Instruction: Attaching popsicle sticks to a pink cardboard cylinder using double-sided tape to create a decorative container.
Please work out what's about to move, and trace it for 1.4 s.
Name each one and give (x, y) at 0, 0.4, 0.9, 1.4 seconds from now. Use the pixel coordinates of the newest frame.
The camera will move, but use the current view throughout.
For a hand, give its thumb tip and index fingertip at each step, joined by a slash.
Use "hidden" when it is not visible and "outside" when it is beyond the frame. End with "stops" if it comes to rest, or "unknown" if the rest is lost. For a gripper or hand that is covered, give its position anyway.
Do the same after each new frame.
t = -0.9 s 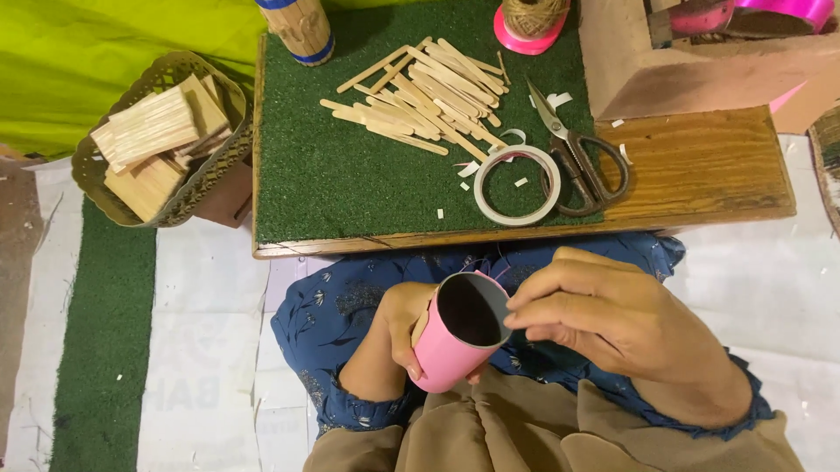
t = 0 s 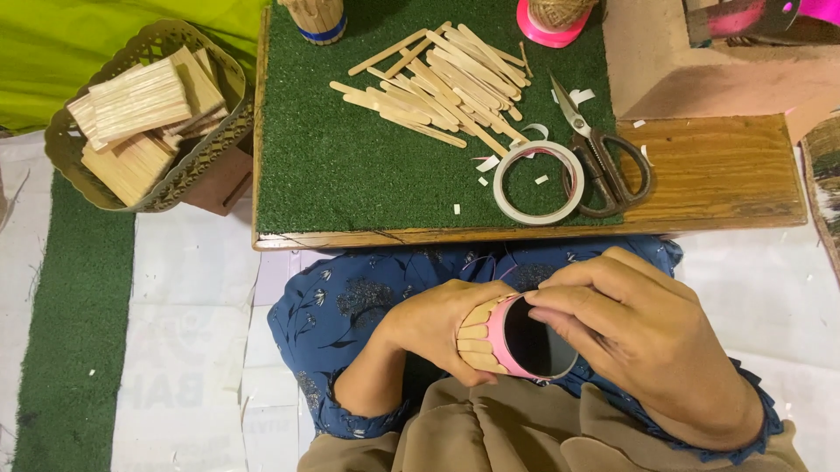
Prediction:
pink cardboard cylinder with popsicle sticks: (516, 337) (522, 331) (445, 233) (439, 236)
left hand: (484, 381)/(518, 311) (488, 368)/(518, 301) (446, 253)/(474, 219) (418, 236)/(467, 219)
right hand: (548, 320)/(539, 302) (549, 307)/(544, 293) (506, 326)/(515, 282) (494, 248)/(490, 246)

